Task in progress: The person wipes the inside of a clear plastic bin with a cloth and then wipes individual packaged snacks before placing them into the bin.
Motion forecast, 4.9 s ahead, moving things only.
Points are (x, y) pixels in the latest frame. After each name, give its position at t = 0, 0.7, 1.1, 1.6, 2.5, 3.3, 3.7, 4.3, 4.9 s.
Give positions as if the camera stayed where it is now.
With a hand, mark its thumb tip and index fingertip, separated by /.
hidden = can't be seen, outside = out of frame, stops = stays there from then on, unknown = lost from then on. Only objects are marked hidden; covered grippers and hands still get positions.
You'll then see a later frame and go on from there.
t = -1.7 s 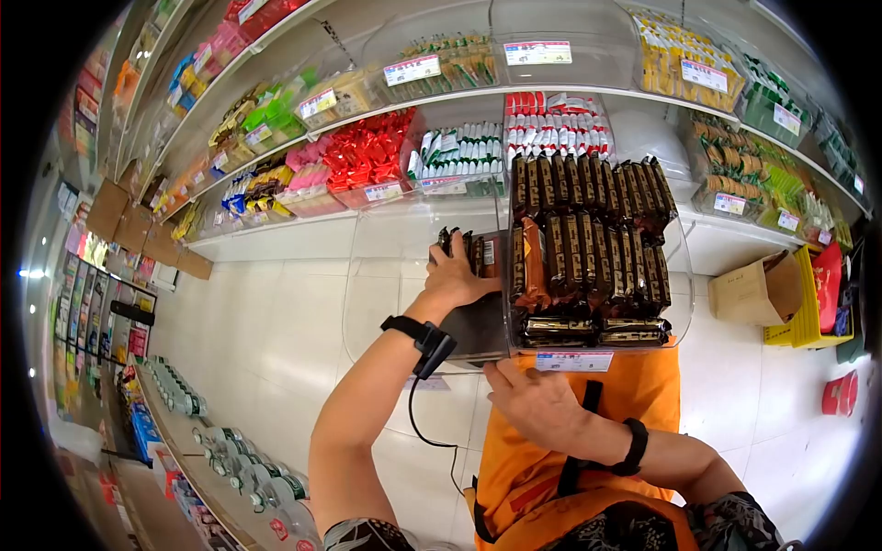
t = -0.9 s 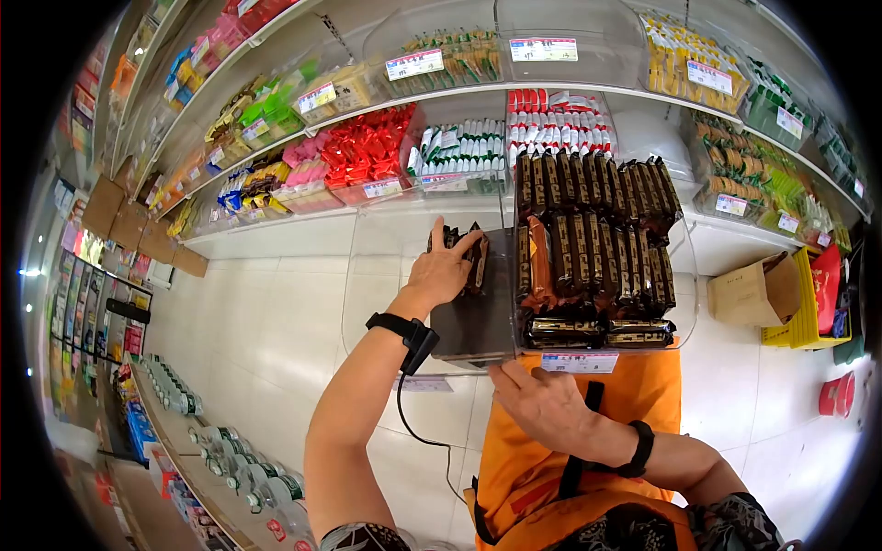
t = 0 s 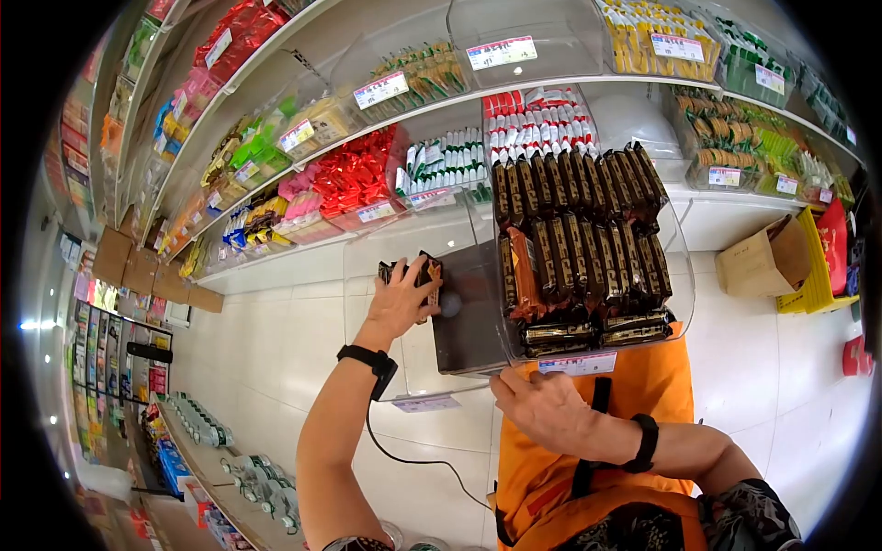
grey cloth: hidden hidden hidden hidden hidden (709, 436) (724, 404) (655, 385) (629, 450)
brown snack packet with yellow label: hidden hidden hidden hidden hidden (605, 387) (603, 392) (617, 433) (569, 416)
left hand: (429, 313)/(440, 271) (428, 307)/(444, 273) (425, 310)/(446, 272) (343, 307)/(330, 279) (610, 389)/(611, 359) (578, 364)/(604, 325) (594, 367)/(600, 335) (588, 399)/(623, 357) (545, 422)/(540, 360)
right hand: (521, 400)/(514, 388) (514, 414)/(511, 404) (511, 413)/(507, 403) (514, 416)/(501, 394) (651, 295)/(662, 291) (693, 427)/(711, 396) (715, 413)/(733, 367) (662, 343)/(652, 326) (620, 424)/(592, 394)

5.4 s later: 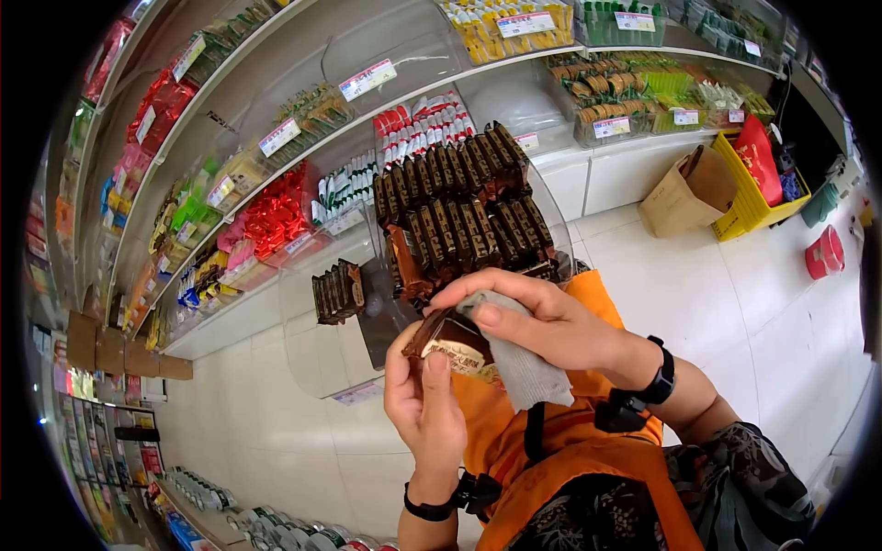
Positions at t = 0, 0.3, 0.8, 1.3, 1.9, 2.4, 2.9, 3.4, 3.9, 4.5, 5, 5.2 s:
grey cloth: (524, 358) (524, 375) (531, 317) (566, 287) (498, 249) (606, 265) (605, 328) (502, 371) (516, 369) (556, 357) (563, 302) (568, 286)
brown snack packet with yellow label: (458, 350) (441, 358) (335, 288) (355, 271) hidden hidden hidden hidden hidden hidden hidden hidden
brown snack packet with yellow label: hidden hidden hidden hidden hidden (513, 228) (534, 395) (492, 361) (451, 327) (362, 266) (364, 275) hidden
left hand: (430, 354)/(423, 317) (419, 358)/(399, 326) (328, 302)/(310, 304) (363, 280)/(349, 279) (342, 275)/(328, 280) (400, 273)/(404, 275) (509, 343)/(558, 337) (452, 321)/(491, 299) (423, 311)/(424, 291) (358, 259)/(342, 257) (364, 271)/(356, 262) (367, 297)/(367, 274)
right hand: (480, 311)/(443, 298) (488, 325)/(465, 329) (527, 275)/(509, 269) (564, 254)/(547, 246) (498, 266)/(500, 233) (564, 245)/(552, 223) (564, 329)/(543, 310) (465, 331)/(452, 309) (496, 322)/(474, 338) (564, 298)/(546, 324) (559, 256)/(539, 259) (544, 257)/(529, 243)

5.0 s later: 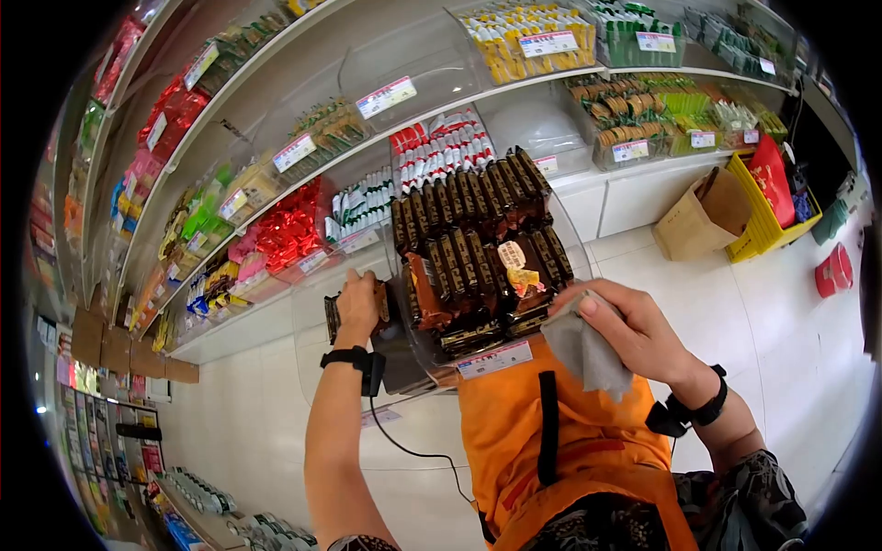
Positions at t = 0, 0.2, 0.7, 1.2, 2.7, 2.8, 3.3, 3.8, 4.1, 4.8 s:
grey cloth: (587, 347) (592, 329) (585, 355) (569, 354) (613, 414) (530, 416) (571, 326) (552, 409) (565, 390) (551, 355)
brown snack packet with yellow label: (518, 270) (518, 270) (518, 270) (520, 261) (520, 378) (536, 351) (544, 389) (334, 311) (371, 283) hidden
left hand: (379, 295)/(372, 285) (382, 322)/(383, 298) (381, 332)/(381, 293) (377, 310)/(372, 293) (475, 360)/(519, 341) (469, 358)/(522, 338) (517, 377)/(542, 357) (320, 314)/(327, 300) (374, 275)/(365, 282) (384, 284)/(376, 276)
right hand: (586, 302)/(565, 302) (569, 300)/(554, 284) (545, 321)/(545, 307) (547, 322)/(543, 303) (591, 442)/(572, 410) (543, 455)/(520, 434) (558, 296)/(534, 300) (553, 359)/(530, 372) (571, 338)/(546, 349) (511, 319)/(497, 297)

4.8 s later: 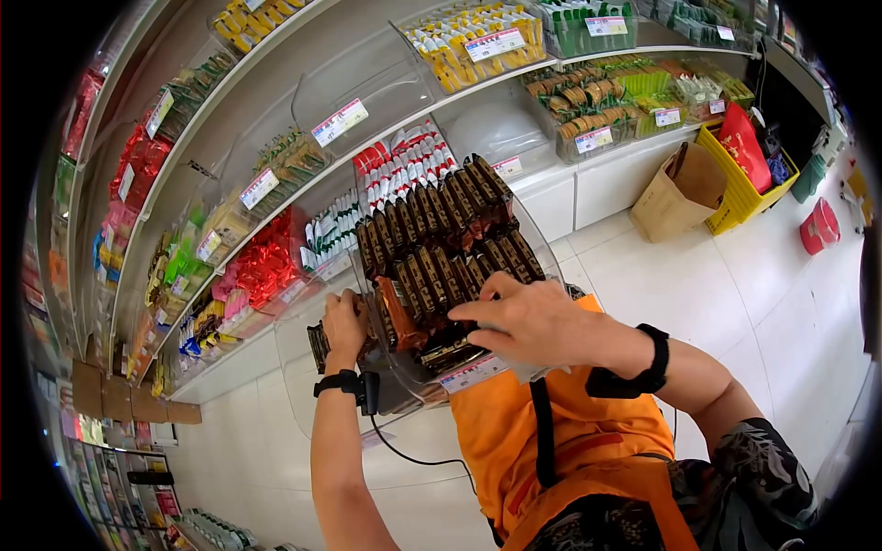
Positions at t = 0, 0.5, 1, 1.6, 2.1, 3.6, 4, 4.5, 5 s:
grey cloth: (526, 364) (551, 337) (628, 390) (501, 396) (562, 385) (491, 351) (504, 324) (596, 374) (485, 355)
brown snack packet with yellow label: hidden (484, 273) (505, 376) (522, 337) (501, 375) (354, 308) hidden hidden hidden
brown snack packet with yellow label: hidden hidden hidden hidden hidden hidden (451, 268) (503, 415) hidden
left hand: (362, 308)/(353, 301) (332, 315)/(329, 303) (364, 362)/(445, 326) (471, 397)/(504, 361) (477, 390)/(484, 354) (360, 300)/(343, 303) (332, 299)/(334, 306) (447, 355)/(496, 361) (445, 377)/(478, 350)
right hand: (480, 333)/(465, 312) (524, 288)/(525, 288) (600, 336)/(581, 352) (507, 456)/(484, 438) (531, 322)/(496, 331) (449, 311)/(457, 276) (485, 287)/(471, 264) (560, 358)/(543, 359) (466, 432)/(445, 417)

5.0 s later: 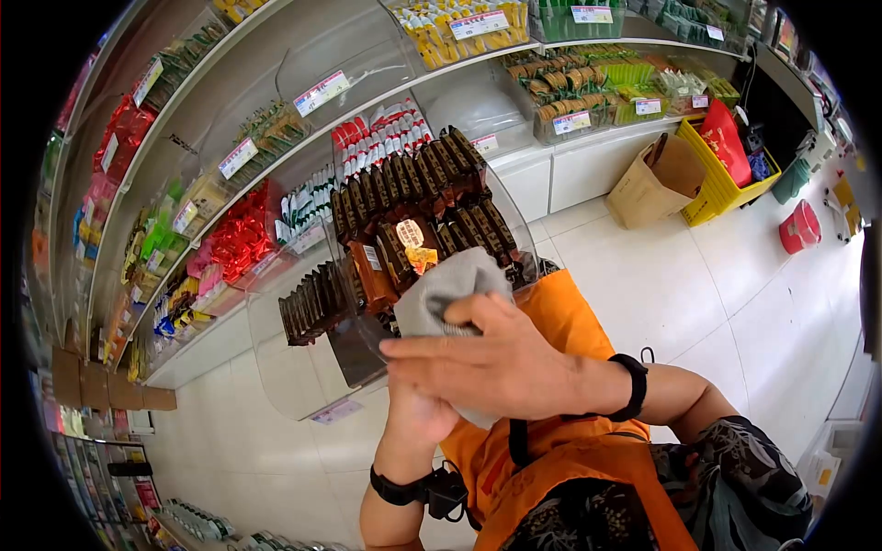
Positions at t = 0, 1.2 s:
grey cloth: (452, 303) (512, 315)
left hand: (412, 332)/(446, 307) (284, 271)/(285, 279)
right hand: (433, 385)/(410, 367) (514, 260)/(490, 275)

